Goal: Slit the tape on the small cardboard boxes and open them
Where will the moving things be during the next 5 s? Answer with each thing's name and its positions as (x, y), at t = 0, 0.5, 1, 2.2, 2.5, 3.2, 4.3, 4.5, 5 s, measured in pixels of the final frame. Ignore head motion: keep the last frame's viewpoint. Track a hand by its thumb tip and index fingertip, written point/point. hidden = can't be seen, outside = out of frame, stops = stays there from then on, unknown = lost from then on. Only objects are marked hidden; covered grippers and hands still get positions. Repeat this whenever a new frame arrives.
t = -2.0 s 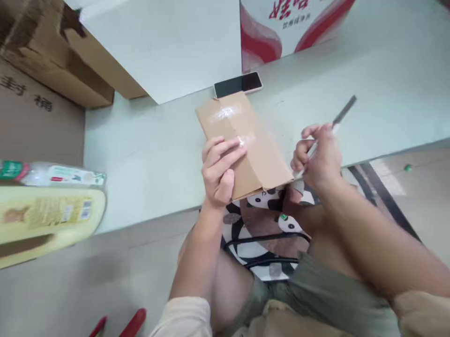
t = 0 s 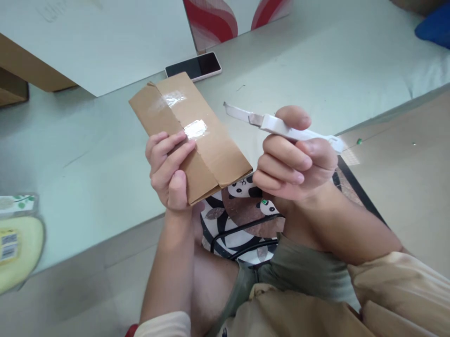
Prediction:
white utility knife: (285, 129) (287, 132) (289, 135) (285, 135) (286, 136) (281, 135) (243, 142) (249, 146) (243, 158)
small brown cardboard box: (191, 139) (191, 137) (191, 135) (191, 136) (190, 135) (188, 135) (181, 140) stops
left hand: (179, 173)/(194, 145) (178, 173)/(195, 144) (171, 175)/(195, 149) (180, 173)/(193, 144) (179, 172)/(194, 144) (177, 172)/(194, 144) (189, 174)/(203, 149) (188, 175)/(204, 149) (191, 172)/(205, 149)
right hand: (303, 139)/(278, 130) (307, 166)/(295, 129) (291, 178)/(293, 130) (282, 174)/(282, 129) (278, 176)/(280, 132) (280, 166)/(269, 132) (199, 139)/(195, 139) (205, 138)/(199, 139) (205, 145)/(202, 153)

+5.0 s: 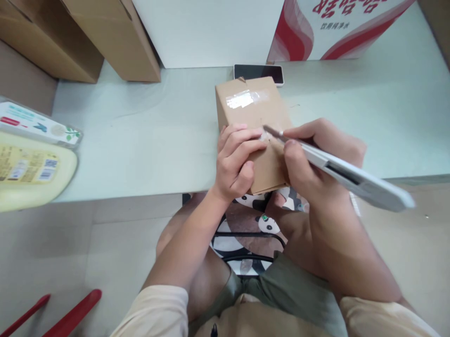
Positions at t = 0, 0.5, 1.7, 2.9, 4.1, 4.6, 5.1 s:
white utility knife: (330, 165) (391, 125) hidden hidden hidden (284, 141) (284, 141)
small brown cardboard box: (256, 131) (256, 133) (240, 103) (255, 144) (272, 124) outside outside
left hand: (255, 162)/(264, 146) (252, 166)/(265, 150) (194, 139)/(184, 129) unknown
right hand: (291, 142)/(283, 148) (339, 124)/(345, 115) (271, 154)/(268, 132) (345, 134)/(324, 140) (310, 151)/(303, 156) outside (364, 87)/(354, 114)

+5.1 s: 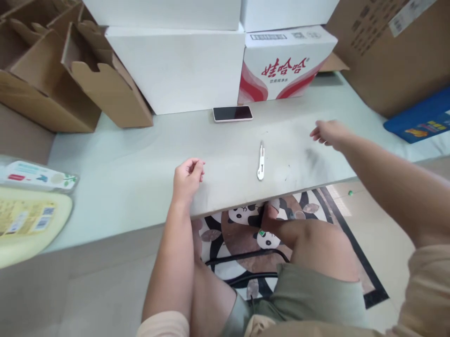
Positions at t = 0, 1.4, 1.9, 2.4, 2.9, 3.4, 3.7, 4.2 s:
white utility knife: (261, 161) (85, 78) (281, 172) (302, 170) (322, 190) (295, 182) (282, 179) (312, 203)
small brown cardboard box: (109, 80) (90, 93) (213, 172) (242, 168) (252, 176) (232, 155) (230, 134) (246, 153)
left hand: (202, 164)/(204, 166) (151, 177)/(156, 179) (142, 181)/(153, 156) (198, 156)/(180, 139) (207, 157)/(205, 144) (184, 156)/(186, 149) (189, 160)/(193, 158) (224, 183)/(219, 184)
right hand: (307, 117)/(308, 134) (111, 96)/(114, 91) (262, 164)/(279, 159) (283, 163)/(271, 160) (297, 179)/(281, 172) unknown

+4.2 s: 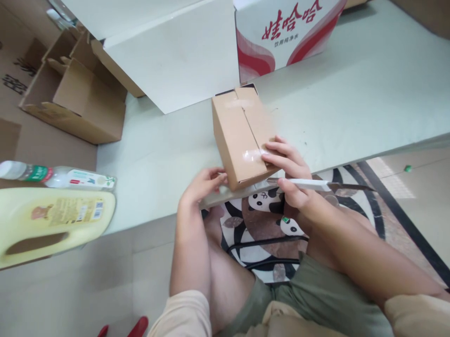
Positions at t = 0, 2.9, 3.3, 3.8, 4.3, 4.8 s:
white utility knife: (313, 184) (280, 153) (255, 141) (249, 146) (280, 156) (299, 129)
small brown cardboard box: (245, 136) (255, 148) (250, 147) (248, 148) (250, 147) (231, 139)
left hand: (228, 171)/(227, 172) (255, 183)/(265, 160) (257, 183)/(269, 159) (255, 184)/(268, 160) (254, 184)/(265, 163) (219, 169)/(229, 156)
right hand: (278, 185)/(261, 158) (300, 141)/(282, 124) (266, 139)/(256, 131) (260, 144)/(249, 135) (284, 150)/(269, 147) (286, 147)/(291, 129)

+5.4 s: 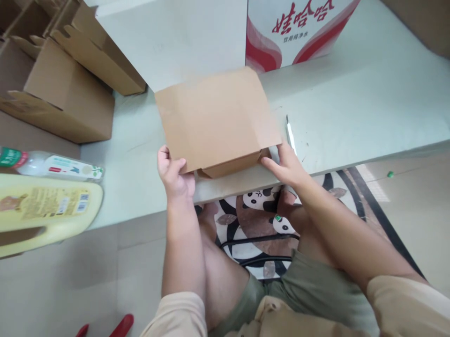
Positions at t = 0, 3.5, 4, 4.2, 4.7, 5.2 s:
white utility knife: (290, 136) hidden (18, 99) (48, 97) (287, 136) (324, 136)
small brown cardboard box: (218, 122) (365, 18) stops
small brown cardboard box: (60, 94) (60, 94) (67, 99) (79, 93) (240, 148) (247, 159)
left hand: (183, 157)/(173, 150) (123, 175)/(135, 165) (76, 194)/(98, 186) (81, 191)/(104, 187) (114, 180)/(136, 157) (203, 137)/(195, 125)

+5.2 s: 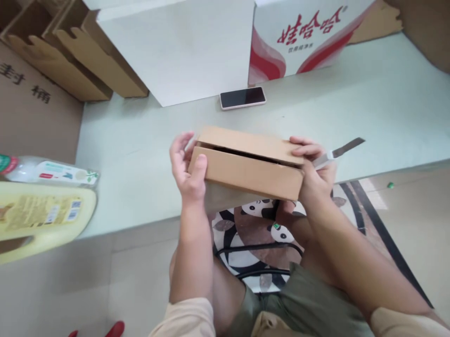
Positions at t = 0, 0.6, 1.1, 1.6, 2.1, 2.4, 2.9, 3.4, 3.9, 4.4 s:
white utility knife: (330, 155) (304, 171) (311, 171) (304, 170) outside (438, 174) outside outside outside outside
small brown cardboard box: (247, 168) (278, 179) (306, 174) (288, 157) outside hidden (356, 186) (374, 192) (382, 192) (382, 188)
left hand: (203, 151)/(195, 137) (193, 174)/(187, 160) (208, 178)/(190, 157) (181, 180)/(181, 168) (273, 193)/(278, 199) (261, 175)/(252, 165) (291, 126)/(297, 111) (290, 127)/(299, 111) (305, 131)/(308, 123) (309, 129)/(307, 124)
right hand: (296, 156)/(291, 156) (295, 169)/(280, 174) (305, 170)/(284, 163) (299, 172)/(275, 145) outside/(392, 168) (417, 172)/(358, 173) outside outside (425, 171)/(399, 175) outside/(411, 209)

